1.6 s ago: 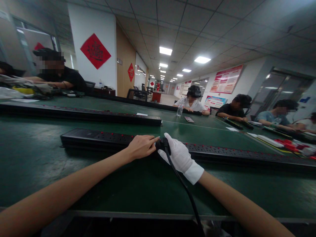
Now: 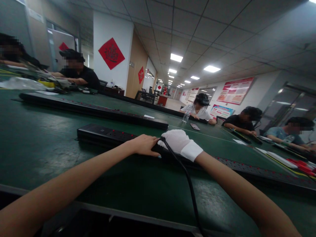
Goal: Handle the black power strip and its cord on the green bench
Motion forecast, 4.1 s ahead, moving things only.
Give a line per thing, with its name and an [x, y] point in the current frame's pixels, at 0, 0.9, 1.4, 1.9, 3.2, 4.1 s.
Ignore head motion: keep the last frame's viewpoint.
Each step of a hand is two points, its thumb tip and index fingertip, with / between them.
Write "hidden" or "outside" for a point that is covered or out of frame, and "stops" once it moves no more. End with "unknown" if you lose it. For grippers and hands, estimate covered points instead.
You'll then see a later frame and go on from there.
right hand: [159, 142]/[165, 141] [159, 146]/[160, 136] [160, 142]/[162, 135] [166, 140]/[165, 137] [158, 149]/[162, 137] [159, 144]/[163, 141]

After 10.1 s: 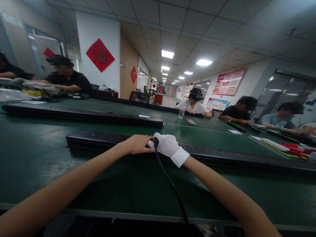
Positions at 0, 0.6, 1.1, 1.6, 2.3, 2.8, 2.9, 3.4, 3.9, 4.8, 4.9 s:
black power plug with cord: [156, 142] [156, 142] [156, 142] [156, 142] [156, 141] [155, 141] [156, 141] [159, 131] [149, 134] [145, 140] [146, 141]
left hand: [156, 149]/[153, 141] [156, 149]/[153, 141] [156, 150]/[153, 141] [156, 150]/[153, 142] [156, 150]/[152, 143] [156, 149]/[152, 141] [156, 149]/[152, 141] [156, 138]/[151, 133] [146, 140]/[148, 125] [148, 150]/[158, 129] [152, 152]/[160, 132]
right hand: [152, 142]/[157, 139] [151, 142]/[157, 138] [152, 142]/[157, 139] [153, 142]/[157, 139] [153, 142]/[158, 138] [152, 142]/[158, 138] [152, 142]/[158, 138] [152, 128]/[156, 127] [142, 136]/[149, 135] [148, 139]/[151, 138] [149, 140]/[150, 139]

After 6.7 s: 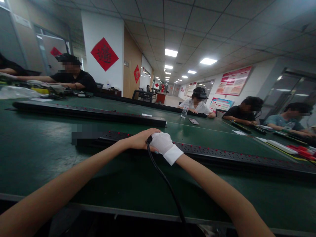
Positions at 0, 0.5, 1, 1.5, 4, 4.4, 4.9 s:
black power plug with cord: [149, 140] [149, 140] [149, 140] [149, 140] [137, 132] [137, 139] [138, 140]
left hand: [156, 151]/[163, 133] [156, 151]/[163, 134] [156, 151]/[163, 134] [156, 151]/[163, 134] [142, 139]/[150, 128] [144, 150]/[150, 134] [146, 151]/[150, 134]
right hand: [151, 139]/[152, 136] [152, 139]/[153, 137] [152, 139]/[153, 137] [151, 139]/[153, 137] [140, 136]/[141, 133] [139, 141]/[141, 137] [139, 142]/[141, 135]

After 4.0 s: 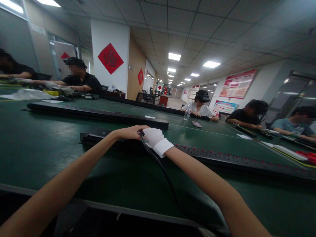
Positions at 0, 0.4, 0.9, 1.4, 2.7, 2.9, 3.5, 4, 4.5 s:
black power plug with cord: [142, 134] [141, 141] stops
left hand: [146, 140]/[154, 129] [148, 151]/[154, 136] stops

